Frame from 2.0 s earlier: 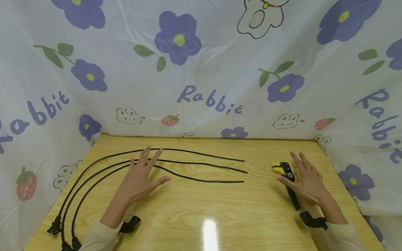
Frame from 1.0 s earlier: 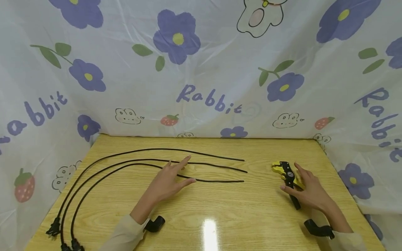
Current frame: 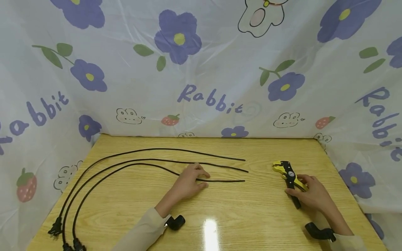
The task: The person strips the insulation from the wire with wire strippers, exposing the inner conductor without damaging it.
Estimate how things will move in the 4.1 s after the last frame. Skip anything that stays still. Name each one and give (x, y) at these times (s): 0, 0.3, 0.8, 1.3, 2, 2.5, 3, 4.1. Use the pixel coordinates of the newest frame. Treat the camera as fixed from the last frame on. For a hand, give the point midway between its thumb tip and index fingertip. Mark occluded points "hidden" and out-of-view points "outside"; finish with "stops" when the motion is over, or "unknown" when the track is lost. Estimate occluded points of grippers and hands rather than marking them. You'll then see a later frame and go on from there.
yellow and black wire stripper: (291, 176) (291, 176) (291, 176) (290, 176) (288, 176) (286, 175) (287, 173) (278, 169)
left hand: (204, 180) (204, 181) (203, 181) (202, 180) (204, 179) (207, 181) (206, 179) (204, 168)
right hand: (283, 181) (284, 181) (283, 180) (281, 188) (279, 188) (271, 182) (269, 174) (260, 173)

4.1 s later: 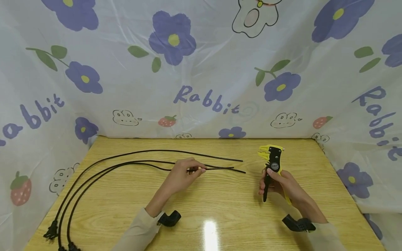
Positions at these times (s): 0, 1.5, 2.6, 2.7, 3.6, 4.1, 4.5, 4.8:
yellow and black wire stripper: (274, 169) (250, 165) (248, 165) (248, 165) (244, 165) (242, 166) (240, 167) (238, 168)
left hand: (201, 170) (194, 156) (193, 154) (193, 154) (193, 156) (198, 156) stops
right hand: (257, 174) (236, 172) unknown

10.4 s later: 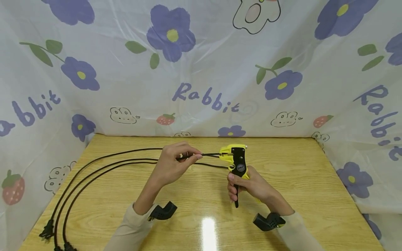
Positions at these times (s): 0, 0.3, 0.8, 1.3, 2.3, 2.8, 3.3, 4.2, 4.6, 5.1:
yellow and black wire stripper: (241, 169) (241, 169) (242, 169) (242, 169) (244, 169) (260, 161) (268, 160) (285, 161) (289, 162) (293, 166)
left hand: (196, 156) (196, 156) (196, 157) (196, 157) (196, 158) (188, 152) (194, 158) (202, 168) (205, 173) (206, 179)
right hand: (222, 177) (223, 179) (226, 179) (227, 180) (229, 179) (242, 170) (251, 168) (263, 167) (266, 168) (270, 171)

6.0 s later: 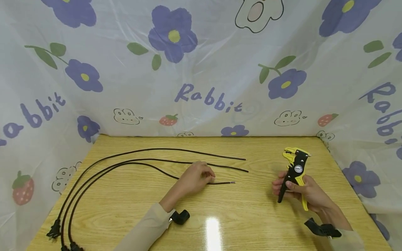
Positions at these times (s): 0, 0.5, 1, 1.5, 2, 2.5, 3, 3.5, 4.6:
yellow and black wire stripper: (297, 171) (296, 172) (294, 174) (293, 174) (288, 171) (280, 170) (270, 168) (259, 167) (245, 170)
left hand: (209, 177) (208, 167) (210, 167) (210, 166) (211, 160) (212, 160) (204, 156) (199, 154) (199, 157)
right hand: (274, 178) (273, 180) (272, 182) (271, 181) (266, 179) (259, 178) (248, 177) (238, 175) (226, 178)

